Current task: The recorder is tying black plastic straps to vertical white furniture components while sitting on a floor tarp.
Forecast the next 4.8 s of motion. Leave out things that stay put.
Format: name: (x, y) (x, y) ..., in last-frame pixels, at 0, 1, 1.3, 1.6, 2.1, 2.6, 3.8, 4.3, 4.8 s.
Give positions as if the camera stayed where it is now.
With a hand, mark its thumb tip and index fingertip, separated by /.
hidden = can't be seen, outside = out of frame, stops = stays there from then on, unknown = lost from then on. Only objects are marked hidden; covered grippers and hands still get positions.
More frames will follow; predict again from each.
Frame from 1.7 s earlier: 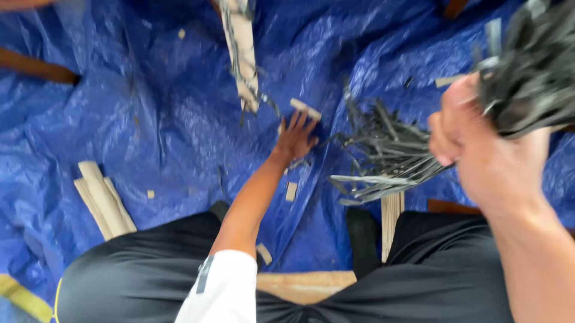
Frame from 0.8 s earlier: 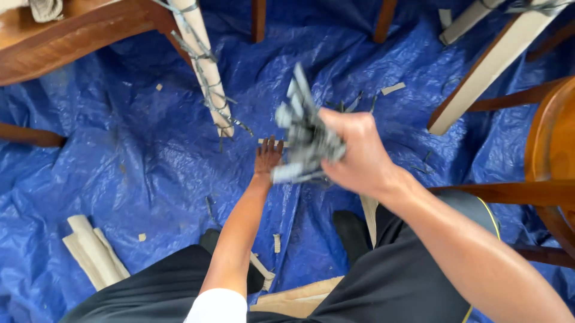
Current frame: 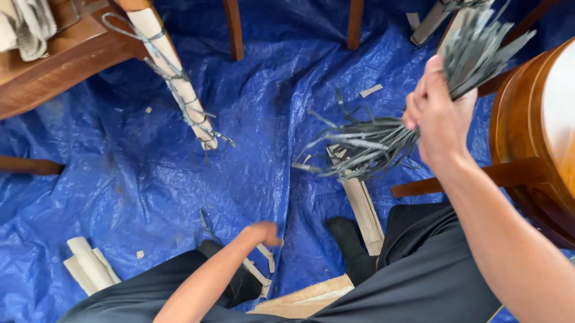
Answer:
bundle of black plastic straps: (418, 121) (427, 100) (437, 96) (441, 101) (464, 112) (417, 146) (375, 104) (395, 115) (423, 121)
carved wooden table with cardboard-wrapped legs: (172, 72) (172, 72) (174, 61) (171, 50) (184, 73) stops
stack of long corrugated cardboard strips: (359, 202) (359, 202) (359, 202) (359, 202) (359, 202) (359, 202) (407, 222) (436, 256) outside
left hand: (279, 243)/(273, 230) (190, 113)/(151, 85) (200, 91)/(172, 83) (192, 81)/(165, 69) (193, 69)/(148, 53) (445, 182)/(422, 158) (395, 121)/(375, 122) (420, 129)/(404, 127) (455, 71)/(443, 88)
right hand: (435, 57)/(427, 93) (450, 46)/(442, 55) (455, 47)/(447, 54) (458, 55)/(450, 67) (492, 47)/(477, 65) (446, 61)/(427, 87) (406, 227)/(410, 224) (431, 249)/(452, 240) (413, 146)/(416, 116)

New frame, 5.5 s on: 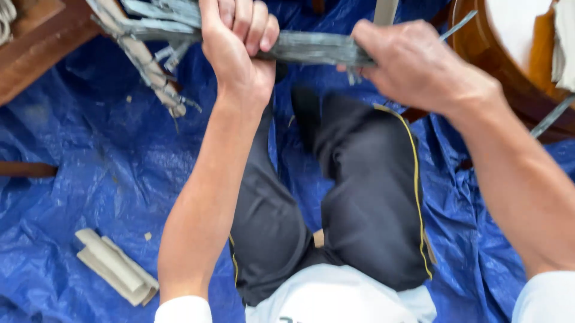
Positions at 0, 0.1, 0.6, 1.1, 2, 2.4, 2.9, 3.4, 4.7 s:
bundle of black plastic straps: (287, 47) (289, 45) (359, 109) (362, 101) (354, 120) stops
single black plastic strap: hidden hidden hidden hidden hidden (405, 88) outside outside outside
left hand: outside/(222, 25) outside/(215, 26) (330, 35)/(334, 78) (356, 65)/(342, 69) (337, 90)/(347, 84) (349, 102)/(353, 98) outside outside outside
right hand: (352, 67)/(360, 49) (363, 68)/(372, 49) (402, 154)/(408, 149) (378, 127)/(379, 128) (371, 121)/(374, 116) (408, 93)/(400, 94) outside outside outside

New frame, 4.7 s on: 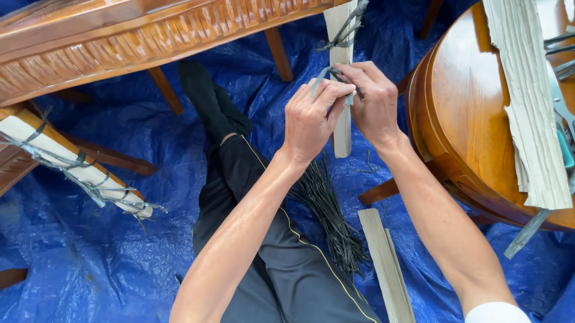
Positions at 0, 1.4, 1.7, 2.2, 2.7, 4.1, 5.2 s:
single black plastic strap: (334, 77) (340, 68) (343, 64) (340, 62) (360, 55) (349, 60) (343, 63)
left hand: (348, 97)/(349, 87) (305, 68)/(310, 68) (297, 62)/(301, 64) (320, 68)/(320, 70) (360, 60)/(361, 47) (345, 66)/(340, 57) (342, 72)/(337, 68)
right hand: (346, 79)/(340, 64) (374, 64)/(365, 69) (378, 59)/(367, 59) (349, 61)/(348, 60) (347, 67)/(346, 61) (350, 51)/(360, 52) (343, 56)/(345, 67)

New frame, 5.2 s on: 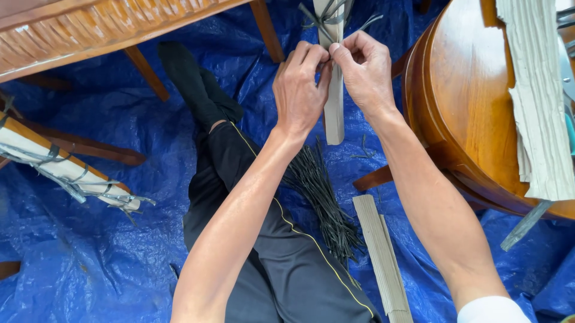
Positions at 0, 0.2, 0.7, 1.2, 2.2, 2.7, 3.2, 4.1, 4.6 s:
single black plastic strap: (332, 52) (333, 52) (329, 56) (327, 56) hidden hidden hidden (343, 44) (343, 44)
single black plastic strap: hidden hidden hidden hidden hidden (341, 179) (365, 107) (343, 68) (332, 85)
left hand: (332, 62)/(326, 58) (331, 61)/(326, 56) (328, 62)/(314, 63) (316, 63)/(311, 58) (303, 169)/(300, 159) (306, 186)/(305, 176) (307, 158)/(308, 154) (309, 69)/(310, 62) (325, 92)/(323, 83)
right hand: (333, 44)/(335, 55) (333, 45)/(334, 50) (337, 47)/(343, 42) (339, 42)/(341, 53) (332, 191)/(336, 188) (340, 194)/(341, 193) (365, 139)/(362, 139) (365, 88)/(350, 69) (346, 78)/(342, 72)

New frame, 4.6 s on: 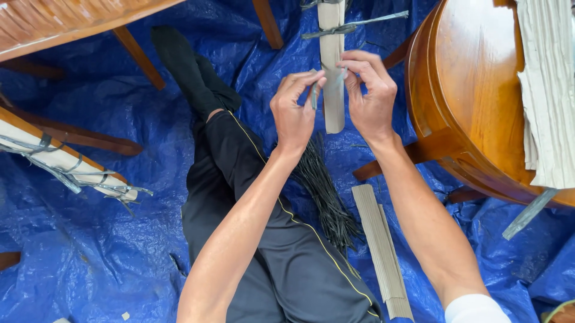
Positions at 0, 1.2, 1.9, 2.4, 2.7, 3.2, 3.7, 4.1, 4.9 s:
single black plastic strap: (331, 74) (331, 71) (335, 67) (334, 58) (334, 59) (329, 59) (345, 50) (340, 54) (334, 58)
left hand: (323, 82)/(321, 72) (320, 69)/(322, 52) (329, 63)/(332, 66) (299, 53)/(303, 58) (300, 58)/(304, 61) (309, 68)/(312, 68) (346, 54)/(345, 39) (335, 64)/(335, 52) (328, 67)/(314, 45)
right hand: (346, 66)/(341, 60) (331, 71)/(327, 64) (333, 71)/(339, 71) (359, 56)/(367, 62) (359, 62)/(359, 54) (348, 52)/(346, 49) (343, 57)/(342, 51) (338, 47)/(345, 53) (345, 61)/(348, 55)

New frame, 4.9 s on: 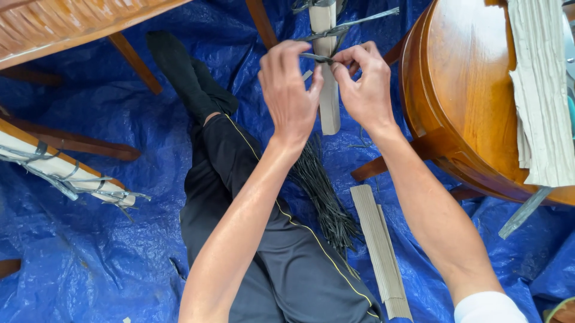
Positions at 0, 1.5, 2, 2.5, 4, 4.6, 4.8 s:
single black plastic strap: hidden hidden hidden (331, 191) (339, 96) (333, 103) (329, 106)
left hand: (320, 68)/(305, 47) (298, 134)/(287, 117) (297, 185)/(298, 175) (301, 185)/(300, 178) (311, 91)/(310, 89) (321, 117)/(319, 112) (327, 118)/(325, 112)
right hand: (337, 62)/(340, 56) (340, 162)/(340, 161) (324, 197)/(330, 196) (333, 194)/(332, 193) (358, 104)/(345, 88) (349, 93)/(344, 84) (340, 93)/(336, 84)

